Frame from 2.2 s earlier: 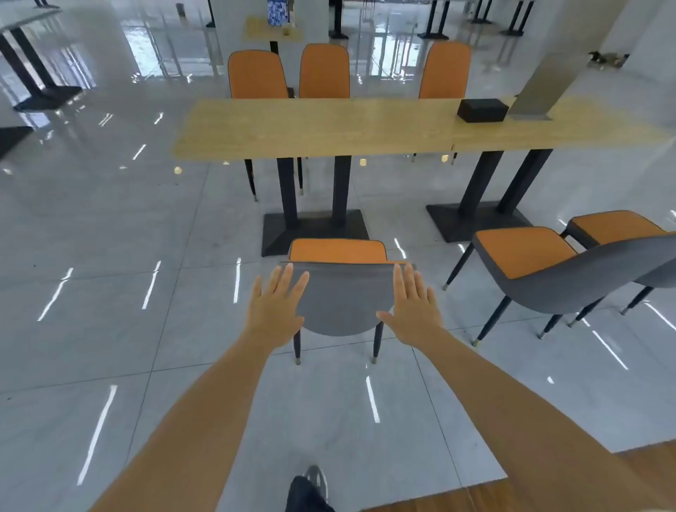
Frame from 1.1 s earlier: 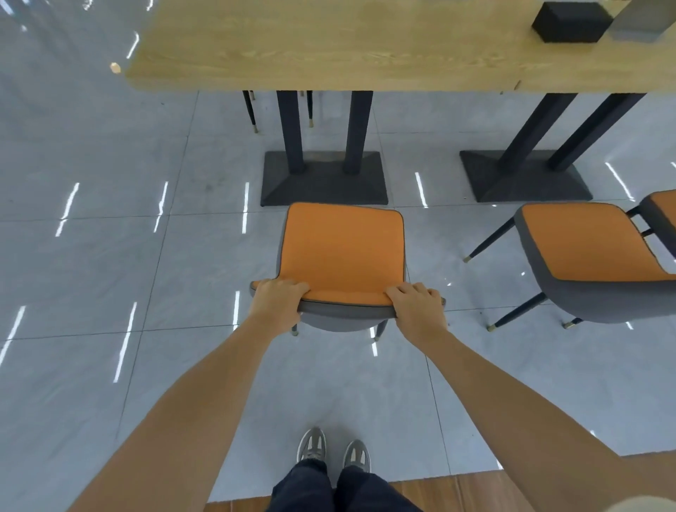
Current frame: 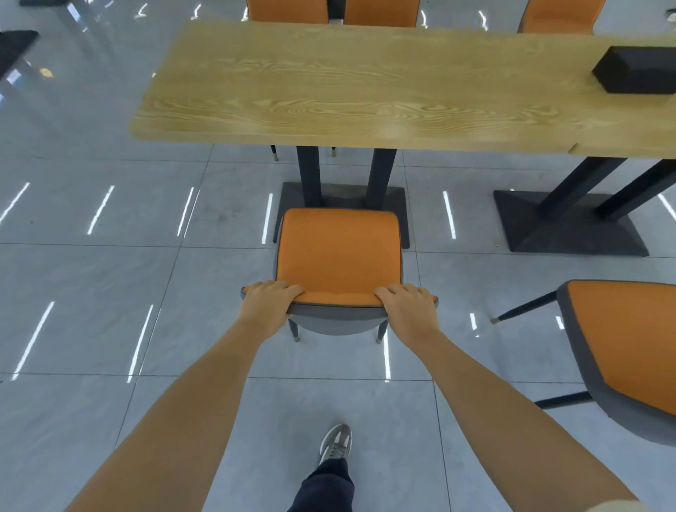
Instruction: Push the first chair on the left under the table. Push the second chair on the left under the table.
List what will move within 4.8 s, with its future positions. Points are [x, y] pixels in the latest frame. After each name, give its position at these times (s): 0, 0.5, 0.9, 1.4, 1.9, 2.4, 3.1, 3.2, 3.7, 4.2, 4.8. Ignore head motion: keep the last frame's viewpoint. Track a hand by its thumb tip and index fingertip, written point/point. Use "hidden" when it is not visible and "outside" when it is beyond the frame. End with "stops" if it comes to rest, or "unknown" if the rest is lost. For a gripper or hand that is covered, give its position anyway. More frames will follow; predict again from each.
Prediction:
orange and gray chair: [339, 272] [337, 251] stops
orange and gray chair: [625, 354] [625, 354] [625, 354] [625, 354] [625, 354] [625, 354] [625, 354] [625, 354] [641, 357] [634, 349] [619, 287]
left hand: [287, 300]/[301, 284] [283, 262]/[299, 246] [302, 274]/[302, 232] [477, 287]/[484, 241] outside outside outside outside outside outside outside
right hand: [395, 304]/[380, 294] [382, 274]/[371, 261] [368, 279]/[375, 241] [533, 319]/[589, 283] outside outside outside outside outside outside outside

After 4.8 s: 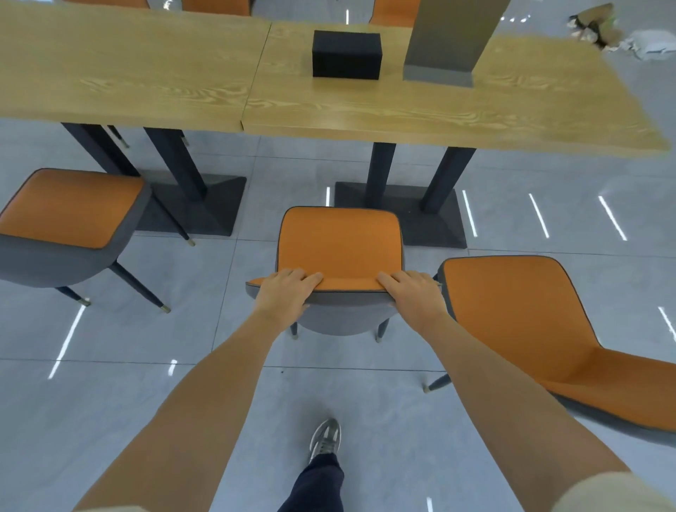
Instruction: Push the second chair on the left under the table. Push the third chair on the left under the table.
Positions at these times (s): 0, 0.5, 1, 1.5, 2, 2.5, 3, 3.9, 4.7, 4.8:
orange and gray chair: [339, 269] [341, 242] [340, 241] [322, 239] stops
orange and gray chair: [549, 343] [549, 343] [549, 343] [549, 343] [549, 343] [536, 336] [528, 323] [495, 250] [489, 240] [489, 240]
left hand: [311, 298]/[318, 269] [316, 241]/[325, 217] [312, 244]/[319, 226] [443, 271]/[435, 236] outside [674, 431]/[673, 398] [663, 402]/[669, 371] [573, 259]/[584, 238] [672, 246]/[629, 214] outside/[657, 186]
right hand: [391, 296]/[381, 274] [385, 243]/[379, 228] [386, 248]/[381, 227] [518, 298]/[519, 254] outside outside outside [659, 257]/[645, 251] outside outside

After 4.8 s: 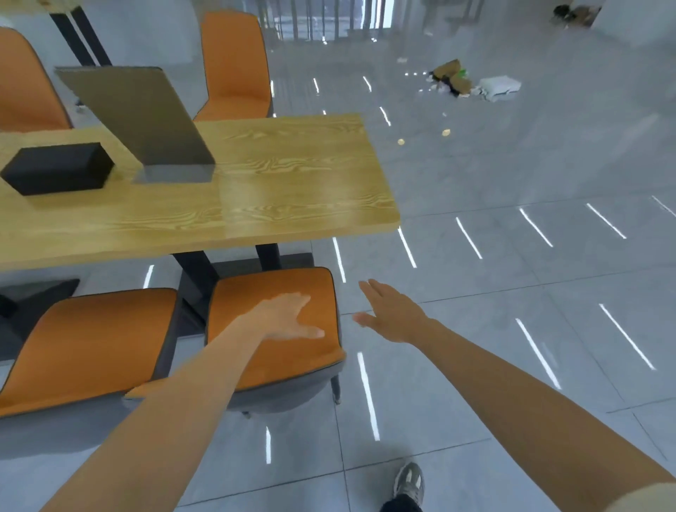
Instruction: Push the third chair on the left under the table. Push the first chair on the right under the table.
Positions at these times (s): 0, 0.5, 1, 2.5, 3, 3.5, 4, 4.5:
left hand: [323, 331]/[308, 290] [419, 192]/[402, 169] [429, 90]/[417, 74] [303, 10]/[291, 4] [253, 2]/outside [199, 3]/outside [212, 13]/[208, 13] [243, 27]/[238, 28]
right hand: [353, 310]/[362, 276] [459, 187]/[465, 159] [467, 89]/[473, 69] [319, 4]/outside outside outside [201, 5]/[188, 4] [223, 25]/[219, 27]

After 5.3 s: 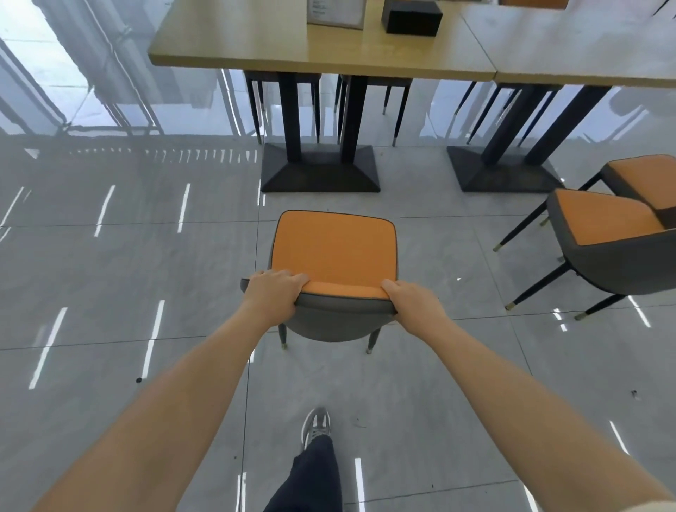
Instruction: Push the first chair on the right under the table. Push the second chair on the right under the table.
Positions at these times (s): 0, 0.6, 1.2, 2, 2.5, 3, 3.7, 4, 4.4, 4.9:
orange and gray chair: [333, 277] [327, 217] [327, 166] [320, 154] [366, 155] stops
orange and gray chair: [618, 241] [618, 241] [618, 241] [618, 241] [618, 241] [618, 241] [618, 241] [618, 241] [618, 241] [643, 241]
left hand: [288, 294]/[300, 283] [298, 196]/[310, 188] [312, 127]/[320, 123] [311, 114]/[310, 101] [414, 100]/[417, 81] [607, 148]/[619, 122] outside outside outside outside
right hand: [400, 300]/[390, 295] [385, 197]/[378, 193] [379, 123]/[375, 119] [359, 114]/[361, 100] [423, 111]/[453, 84] [634, 164]/outside outside outside outside outside

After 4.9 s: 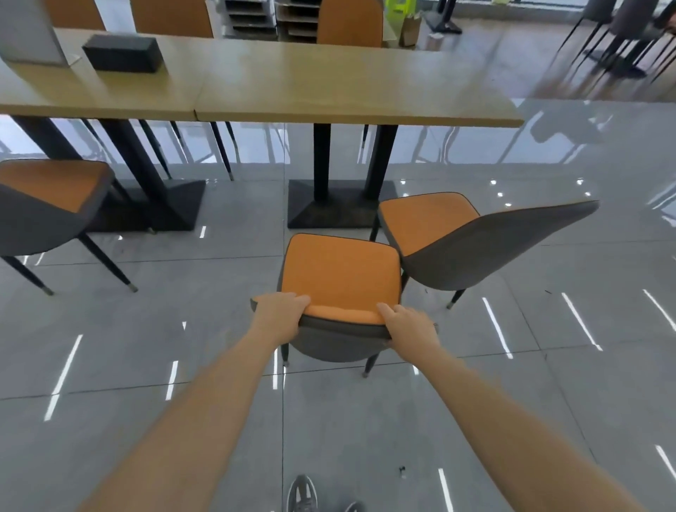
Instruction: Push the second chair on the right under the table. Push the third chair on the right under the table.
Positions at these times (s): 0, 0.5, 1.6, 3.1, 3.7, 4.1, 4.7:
orange and gray chair: [339, 298] [331, 300] [321, 237] [310, 197] stops
left hand: [293, 314]/[297, 307] [303, 326]/[301, 319] [297, 222]/[300, 216] [280, 162]/[285, 160] [335, 160]/[331, 134] [448, 156]/[449, 128] [578, 198]/[573, 167]
right hand: [384, 332]/[379, 307] [392, 324]/[381, 312] [370, 214]/[358, 209] [349, 171]/[344, 160] [361, 161]/[381, 138] [479, 168]/[515, 148] [619, 208]/[659, 183]

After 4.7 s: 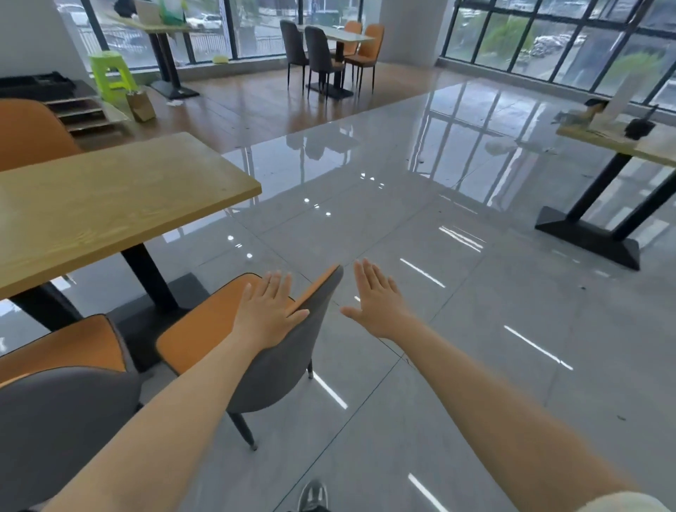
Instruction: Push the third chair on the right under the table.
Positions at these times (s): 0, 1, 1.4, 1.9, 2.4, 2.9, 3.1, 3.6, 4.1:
orange and gray chair: [254, 343] [254, 335] [246, 333] [222, 321] [209, 317] [206, 319] [205, 320] [206, 319] [191, 305]
left hand: [304, 304]/[286, 268] [272, 341]/[271, 325] [244, 343]/[246, 324] [212, 316]/[217, 300] [185, 311]/[189, 292] [177, 317]/[176, 299] [182, 317]/[178, 298] [189, 312]/[185, 293] [207, 296]/[184, 278]
right hand: [341, 303]/[359, 258] [324, 295]/[310, 288] [303, 294]/[292, 294] [273, 271]/[259, 273] [247, 271]/[235, 270] [244, 280]/[235, 275] [242, 281]/[236, 273] [252, 274]/[244, 265] [239, 283]/[232, 257]

